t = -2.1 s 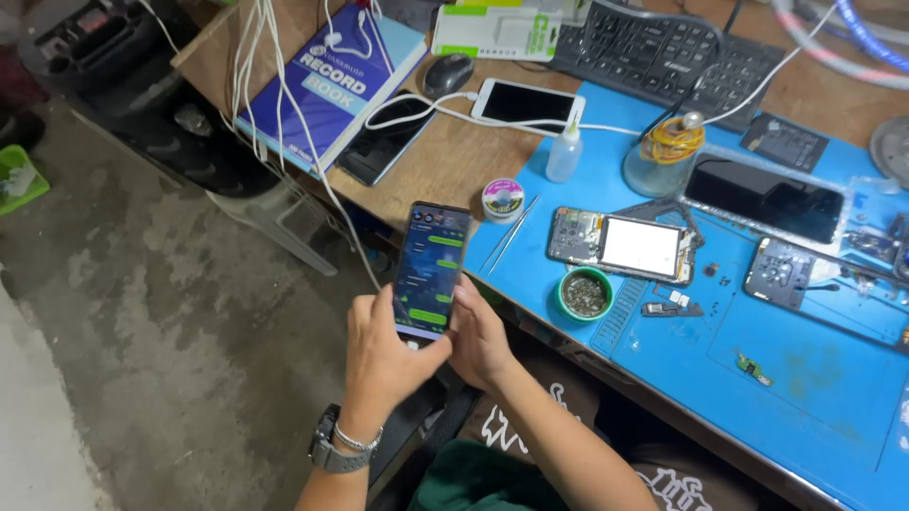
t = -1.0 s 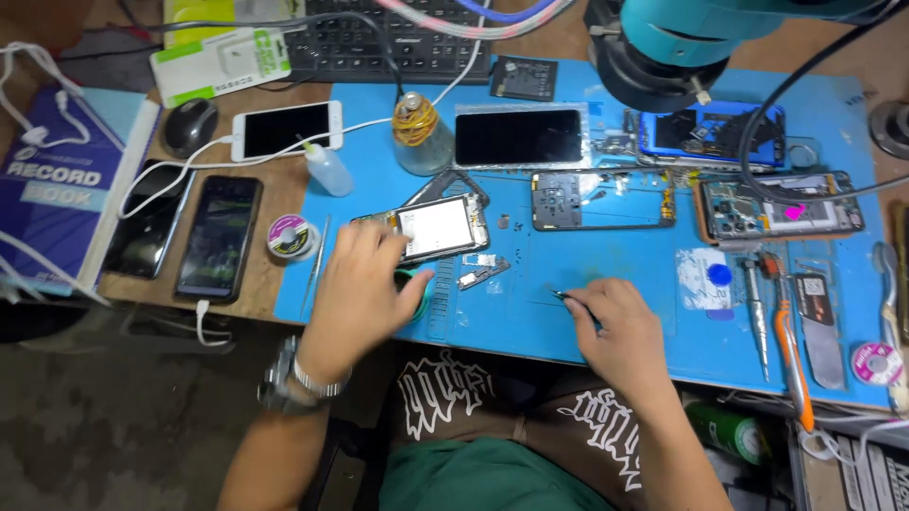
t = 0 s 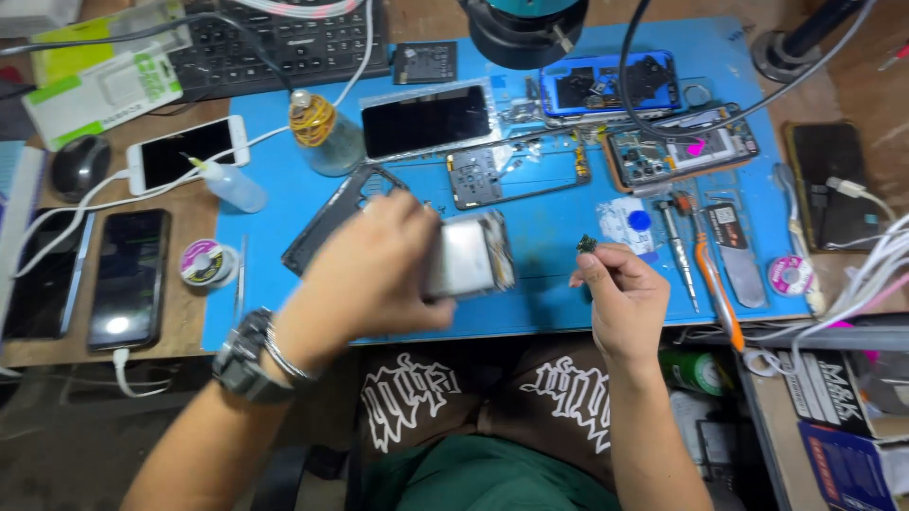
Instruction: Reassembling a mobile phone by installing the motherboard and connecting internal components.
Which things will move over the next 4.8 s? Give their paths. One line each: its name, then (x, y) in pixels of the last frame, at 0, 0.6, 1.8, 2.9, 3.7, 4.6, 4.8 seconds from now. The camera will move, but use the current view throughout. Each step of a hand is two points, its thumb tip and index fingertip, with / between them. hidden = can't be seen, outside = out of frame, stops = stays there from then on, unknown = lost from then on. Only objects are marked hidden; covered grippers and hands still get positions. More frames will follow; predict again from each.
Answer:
opened Tecno phone with exposed battery: (433, 258) (499, 293) stops
small green circuit board: (585, 247) (580, 276) (552, 282) (552, 276) (560, 286) stops
left hand: (447, 313)/(431, 232) (511, 334)/(495, 266) (523, 332)/(526, 276) (524, 333)/(532, 271) (526, 332)/(538, 269) (529, 337)/(536, 267) (523, 338)/(530, 261)
right hand: (585, 257)/(588, 253) (589, 291)/(594, 276) (563, 282)/(563, 281) (559, 281)/(550, 267) (578, 280)/(579, 252) (587, 279)/(583, 252) (588, 278)/(583, 257)

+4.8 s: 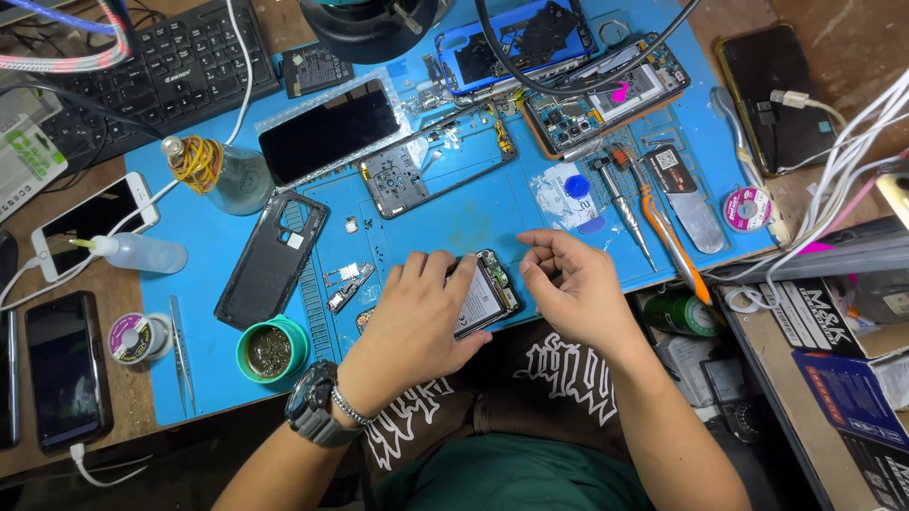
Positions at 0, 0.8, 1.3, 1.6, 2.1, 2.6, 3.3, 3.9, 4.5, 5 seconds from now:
opened Tecno phone with exposed battery: (447, 302) (456, 315) (450, 337) (449, 347) (434, 363) (380, 315) (485, 297) (491, 316) (497, 327) (502, 334)
small green circuit board: (497, 280) (510, 294) hidden hidden hidden hidden (397, 340) (404, 365) hidden hidden
left hand: (479, 340)/(469, 258) (509, 353)/(477, 269) (472, 319)/(486, 305) (453, 339)/(468, 321) (435, 354)/(449, 343) (361, 295)/(364, 281) (402, 353)/(395, 345) (418, 377)/(412, 373) (424, 383)/(421, 368) (429, 387)/(423, 365)
right hand: (531, 263)/(522, 242) (532, 310)/(536, 319) (511, 330)/(511, 330) (491, 345)/(500, 343) (477, 352)/(484, 362) (463, 301)/(465, 250) (527, 308)/(521, 271) (518, 332)/(521, 340) (512, 326)/(518, 352) (521, 332)/(522, 329)

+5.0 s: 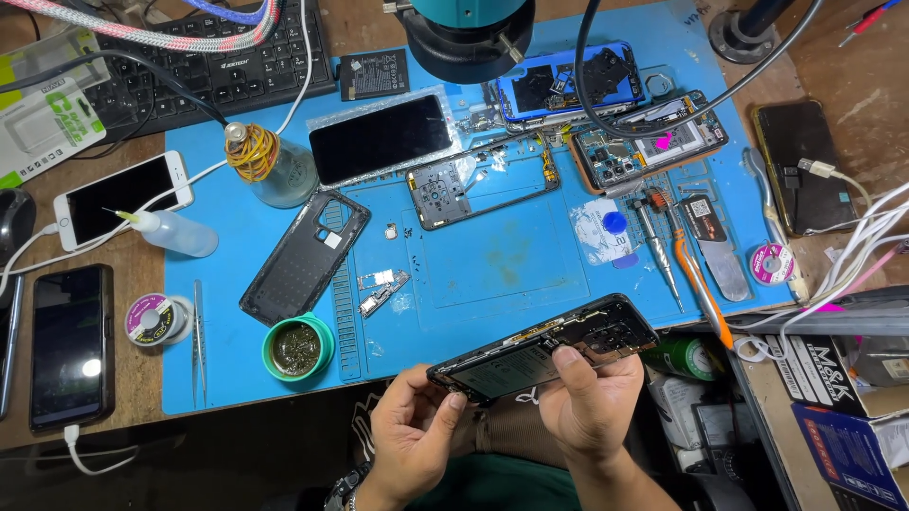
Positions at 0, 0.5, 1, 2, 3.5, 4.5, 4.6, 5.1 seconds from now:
opened Tecno phone with exposed battery: (541, 352) (531, 345) (505, 386) (456, 345) (467, 299) (462, 297) (462, 296) (461, 307)
small green circuit board: hidden hidden hidden (488, 430) (513, 382) stops
left hand: (461, 397)/(456, 376) (472, 406)/(461, 367) (471, 403)/(473, 379) (428, 329)/(432, 321) (501, 387)/(489, 323) (502, 384)/(486, 328) (504, 384)/(486, 327) (502, 393)/(470, 325)
right hand: (563, 352)/(564, 349) (536, 342)/(530, 334) (501, 402)/(489, 392) (492, 377)/(486, 355) (523, 374)/(520, 368) (518, 380)/(520, 381) (518, 377)/(521, 380) (525, 387)/(525, 385)

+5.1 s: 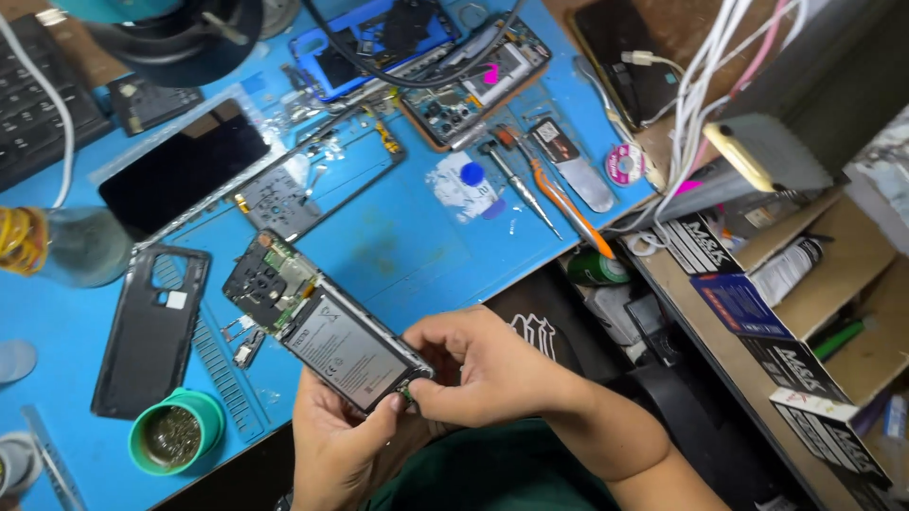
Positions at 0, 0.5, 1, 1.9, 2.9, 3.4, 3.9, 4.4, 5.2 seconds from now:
opened Tecno phone with exposed battery: (324, 326) (328, 311) (308, 345) (355, 301) (467, 274) (461, 272) (467, 289) (449, 300) (459, 293)
small green circuit board: (406, 383) (399, 376) (389, 406) (424, 354) (522, 308) (525, 301) (512, 318) (504, 318) (490, 319)
bunch of white charging cables: (693, 142) (693, 142) (693, 142) (665, 362) (704, 354) (698, 342) (732, 340) (691, 342) (708, 348)
left hand: (400, 396)/(356, 334) (391, 385)/(350, 319) (381, 405)/(330, 357) (416, 370)/(386, 318) (517, 329)/(483, 281) (517, 320)/(476, 274) (515, 341)/(489, 283) (473, 350)/(469, 346) (492, 339)/(488, 308)
right hand: (412, 385)/(410, 384) (558, 280)/(556, 274) (590, 243)/(597, 249) (606, 391)/(606, 372) (576, 353)/(593, 334) (581, 334)/(574, 337) (605, 339)/(604, 337) (571, 343)/(578, 326) (571, 357)/(578, 348)

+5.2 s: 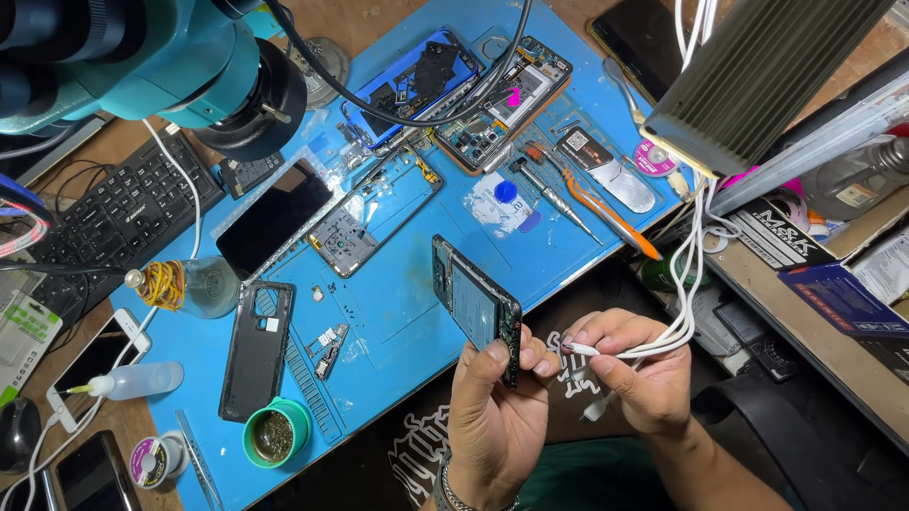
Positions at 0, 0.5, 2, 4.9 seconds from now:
opened Tecno phone with exposed battery: (476, 304) (460, 294) (514, 265) hidden
small green circuit board: (507, 326) (536, 313) (594, 305) hidden
bunch of white charging cables: (665, 338) (663, 336) (690, 325) hidden
left hand: (507, 345)/(506, 316) (528, 331)/(481, 287) (579, 317)/(536, 280) unknown
right hand: (596, 362)/(601, 352) (581, 359)/(585, 350) (633, 337)/(637, 336) unknown

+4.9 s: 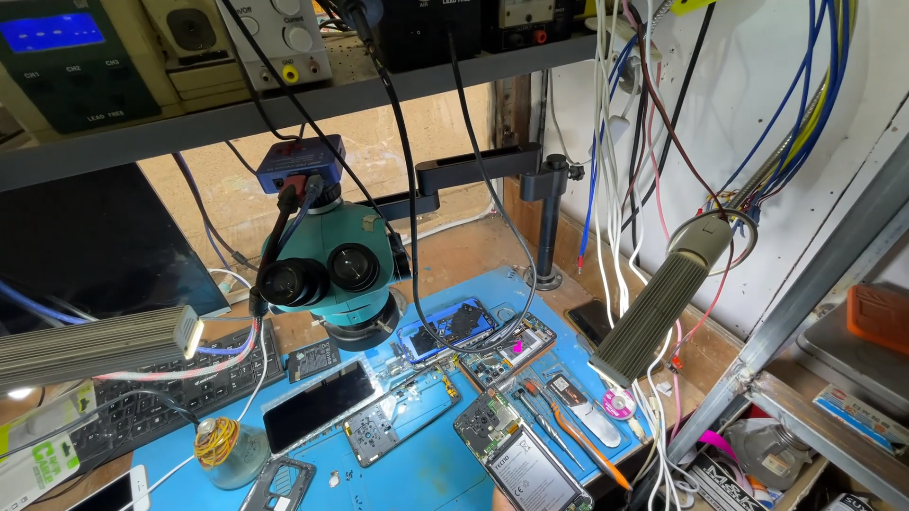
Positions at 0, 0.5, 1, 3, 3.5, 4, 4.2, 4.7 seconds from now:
opened Tecno phone with exposed battery: hidden hidden (513, 456) hidden hidden (477, 447) (481, 442) (489, 457)
bunch of white charging cables: hidden hidden outside hidden hidden (651, 504) outside outside

